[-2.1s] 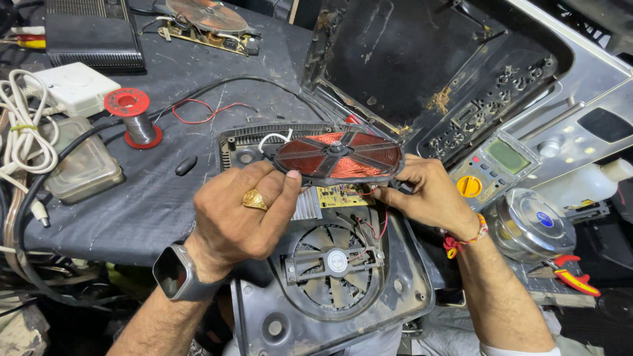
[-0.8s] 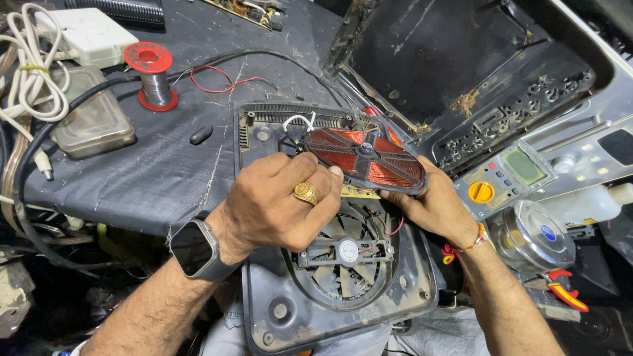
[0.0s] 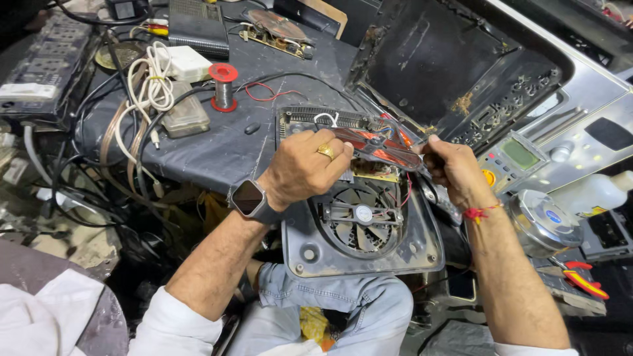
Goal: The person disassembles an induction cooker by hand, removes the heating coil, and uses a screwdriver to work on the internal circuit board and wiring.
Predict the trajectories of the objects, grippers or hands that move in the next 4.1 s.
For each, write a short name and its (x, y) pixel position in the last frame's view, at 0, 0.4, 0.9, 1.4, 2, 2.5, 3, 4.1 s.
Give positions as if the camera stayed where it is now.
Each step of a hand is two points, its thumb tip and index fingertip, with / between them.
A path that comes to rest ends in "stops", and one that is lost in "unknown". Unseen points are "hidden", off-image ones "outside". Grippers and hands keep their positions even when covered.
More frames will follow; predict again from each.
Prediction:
round copper heating coil: (376, 147) (367, 156) (360, 159) (359, 154) (361, 156) (360, 156) (358, 157) (352, 155)
left hand: (340, 154)/(344, 149) (330, 168)/(334, 162) (321, 186)/(322, 182) (326, 180)/(327, 172) (333, 179)/(333, 170) (335, 180)/(332, 173) (332, 178)/(331, 169) (240, 171)/(234, 171)
right hand: (429, 141)/(416, 156) (410, 152)/(409, 168) (397, 157)/(397, 164) (394, 153)/(394, 159) (392, 152)/(393, 155) (390, 148)/(395, 155) (395, 145)/(399, 150) (433, 183)/(442, 181)

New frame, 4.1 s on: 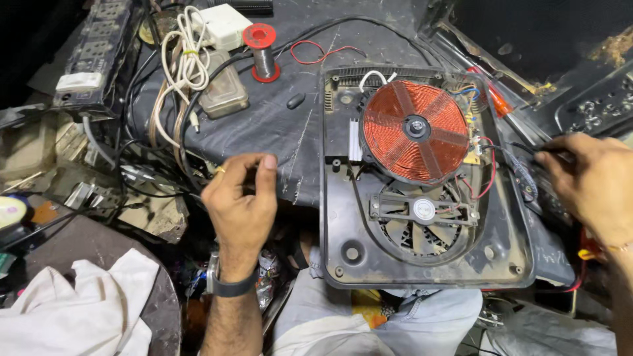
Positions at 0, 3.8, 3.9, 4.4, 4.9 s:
red-handled screwdriver: (504, 111) hidden hidden hidden outside
left hand: (269, 158)/(263, 156) (182, 22)/(180, 15) (174, 24)/(179, 20) outside (380, 92)/(389, 85)
right hand: (541, 159)/(556, 155) (490, 103)/(501, 95) (495, 103)/(506, 96) (521, 82)/(537, 75) (549, 52)/(571, 46)

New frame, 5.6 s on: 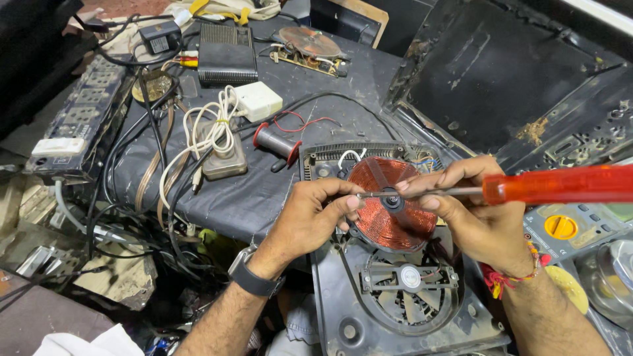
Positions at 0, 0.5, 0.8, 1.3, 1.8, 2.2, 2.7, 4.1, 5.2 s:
black induction cooker base with fan: (401, 255) (401, 255) (401, 255) (401, 255) (401, 255) (401, 255) (401, 255) (401, 255) (351, 252)
red-handled screwdriver: (494, 189) (495, 158) (469, 172) (456, 180) (446, 194) (448, 182) (441, 184) (427, 174) (519, 227)
small metal screw: (358, 196) (373, 217) (361, 223) (353, 222) (353, 222) (352, 222) (351, 223) (358, 228) hidden
left hand: (357, 199)/(364, 196) (356, 215)/(363, 193) (349, 237)/(355, 220) (346, 234)/(353, 216) (347, 234)/(352, 214) (348, 234)/(349, 214) (349, 235)/(350, 217) (350, 240)/(353, 219) (271, 244)/(266, 211)
right hand: (430, 197)/(447, 179) (437, 188)/(442, 178) (419, 197)/(421, 183) (406, 200)/(405, 192) (387, 213)/(385, 205) (381, 210)/(378, 203) (375, 213)/(373, 196) (373, 211)/(372, 206) (543, 267)/(551, 256)

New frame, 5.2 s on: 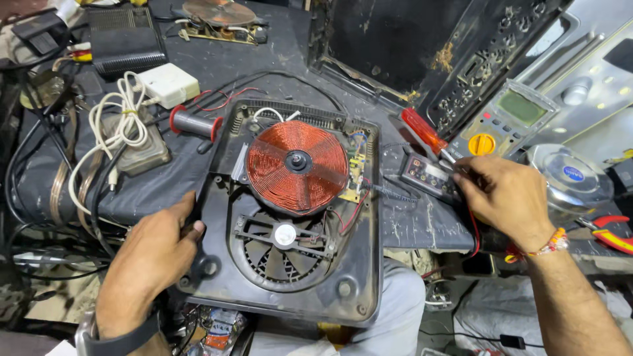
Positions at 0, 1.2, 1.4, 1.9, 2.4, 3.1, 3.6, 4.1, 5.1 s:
black induction cooker base with fan: (289, 213) (264, 248) (254, 257) (245, 245) (281, 230) (286, 232) stops
red-handled screwdriver: (440, 149) (411, 132) stops
left hand: (197, 222)/(187, 192) (163, 240)/(158, 217) (155, 242)/(149, 219) (165, 211)/(159, 189) (207, 232)/(183, 183) (224, 232)/(214, 198) (178, 235)/(159, 222) (205, 211)/(190, 192) (349, 209)/(351, 199)
right hand: (458, 179)/(463, 167) (394, 220)/(392, 208) (386, 235)/(383, 222) (383, 237)/(379, 218) (395, 182)/(399, 166) (439, 129)/(439, 118) (414, 134)/(422, 128) (412, 124)/(423, 122) (373, 199)/(363, 186)

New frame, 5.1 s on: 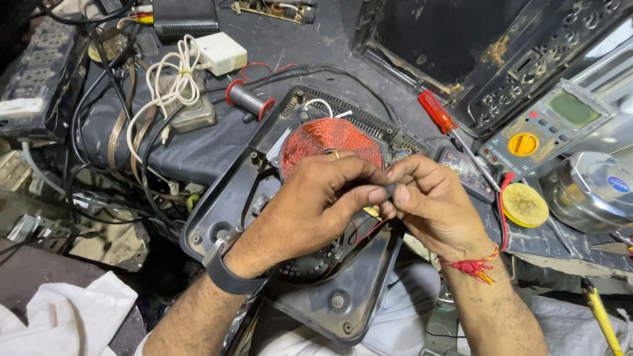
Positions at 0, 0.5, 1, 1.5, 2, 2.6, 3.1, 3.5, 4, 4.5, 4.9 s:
round copper heating coil: (329, 144) (329, 144) (329, 144) (329, 144) (329, 144) (330, 158) stops
small dark round magnet: (390, 191) (386, 178) (408, 181) (406, 188) (397, 209) (376, 220) (370, 220) (365, 219) (359, 212) stops
left hand: (378, 194)/(380, 184) (376, 191)/(394, 164) (384, 196)/(398, 151) (375, 203)/(397, 179) (384, 211)/(412, 163) (331, 214)/(335, 202) (345, 219)/(361, 194) (333, 224)/(348, 207) (333, 224)/(344, 209) (328, 220)/(342, 204) (332, 217)/(341, 200)
right hand: (402, 189)/(394, 175) (394, 190)/(380, 167) (416, 181)/(404, 176) (448, 194)/(397, 183) (412, 211)/(397, 197) (389, 217)/(379, 211) (384, 220)/(376, 210) (378, 220)/(372, 212) (374, 212)/(377, 198) (364, 206)/(363, 194) (371, 209)/(368, 194)

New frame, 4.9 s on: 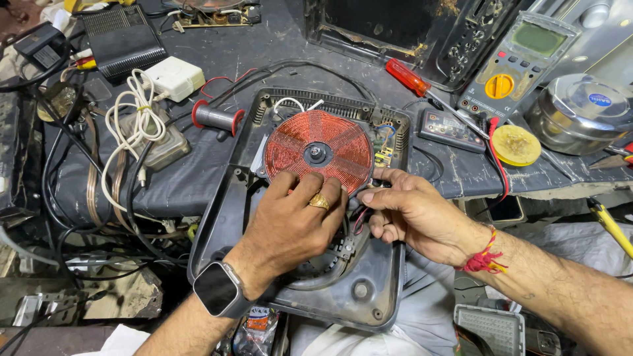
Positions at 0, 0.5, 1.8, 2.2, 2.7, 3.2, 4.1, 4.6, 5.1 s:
left hand: (334, 213)/(337, 194) (333, 213)/(329, 205) (337, 220)/(334, 210) (335, 224)/(332, 212) (336, 220)/(333, 213) (338, 224)/(336, 215) (334, 205)/(324, 207) (334, 211)/(331, 202) (338, 214)/(336, 197)
right hand: (370, 194)/(363, 178) (368, 201)/(360, 177) (351, 215)/(360, 200) (352, 219)/(360, 199) (354, 217)/(356, 205) (360, 224)/(370, 207) (355, 204)/(360, 182) (353, 201)/(371, 174) (379, 191)/(377, 175)

